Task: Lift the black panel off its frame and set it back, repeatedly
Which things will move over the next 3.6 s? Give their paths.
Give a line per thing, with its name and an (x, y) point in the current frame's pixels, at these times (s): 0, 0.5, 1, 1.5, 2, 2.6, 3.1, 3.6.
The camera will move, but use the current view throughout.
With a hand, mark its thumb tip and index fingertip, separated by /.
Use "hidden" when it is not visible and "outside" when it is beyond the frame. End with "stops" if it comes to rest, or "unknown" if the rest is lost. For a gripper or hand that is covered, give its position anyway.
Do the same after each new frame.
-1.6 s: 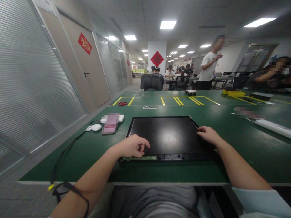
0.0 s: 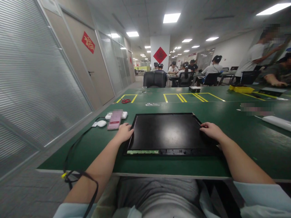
flat black panel: (168, 130) (167, 128) (167, 127) (167, 127) (167, 127) (166, 126) (166, 124) (167, 118)
left hand: (133, 129)/(133, 128) (134, 126)/(135, 122) (134, 122)/(133, 119) (135, 122)/(132, 118) (135, 121)/(135, 117) (135, 122)/(137, 115) unknown
right hand: (200, 129)/(199, 127) (200, 129)/(200, 127) (201, 129)/(200, 127) (200, 129)/(199, 127) (200, 129)/(199, 127) (200, 129)/(199, 127) (200, 124)/(199, 125) (206, 115)/(198, 113)

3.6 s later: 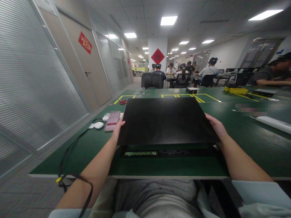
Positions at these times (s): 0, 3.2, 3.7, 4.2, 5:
flat black panel: (165, 119) hidden (190, 114) (180, 117) (163, 124)
left hand: (127, 122)/(129, 112) (136, 134)/(138, 131) (136, 132)/(137, 129) (129, 121)/(129, 120) (129, 123)/(130, 119)

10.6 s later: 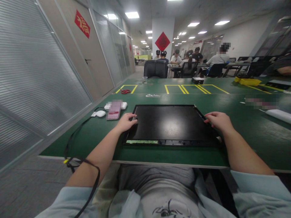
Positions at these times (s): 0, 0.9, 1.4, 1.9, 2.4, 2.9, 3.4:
left hand: (136, 121)/(136, 117) (133, 120)/(133, 118) (132, 120)/(135, 118) (132, 117)/(134, 112) (133, 115)/(130, 110) (133, 112)/(137, 111) (137, 114)/(136, 111)
right hand: (208, 118)/(204, 118) (204, 121)/(204, 120) stops

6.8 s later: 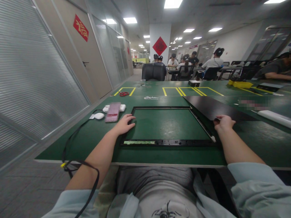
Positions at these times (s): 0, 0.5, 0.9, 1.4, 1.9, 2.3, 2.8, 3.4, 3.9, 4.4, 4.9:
flat black panel: hidden (216, 108) (215, 108) (216, 108) (215, 108) (215, 108) (215, 108) (216, 106) (216, 107) (197, 106) (173, 105)
left hand: (135, 124)/(136, 119) (128, 122)/(129, 117) (128, 122)/(129, 118) (129, 121)/(128, 119) (129, 120)/(129, 118) (129, 120)/(130, 118) (130, 121)/(130, 119) (130, 121)/(130, 119) (130, 121)/(130, 118) (129, 118)/(129, 117) (124, 108)/(130, 110)

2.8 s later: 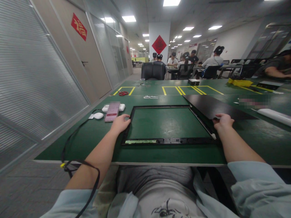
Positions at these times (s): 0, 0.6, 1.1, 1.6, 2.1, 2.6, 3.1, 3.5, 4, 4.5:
flat black panel: (215, 107) (216, 105) (215, 105) (196, 105) (173, 104) (160, 111) (159, 113) (162, 115) (163, 117) (164, 118)
left hand: (129, 120)/(130, 118) (130, 120)/(130, 118) (130, 120)/(130, 118) (128, 118)/(128, 117) (123, 107)/(129, 110) (121, 111)/(122, 108) (125, 114)/(127, 109) (128, 116)/(128, 112) (132, 118)/(130, 114) (134, 119)/(133, 115)

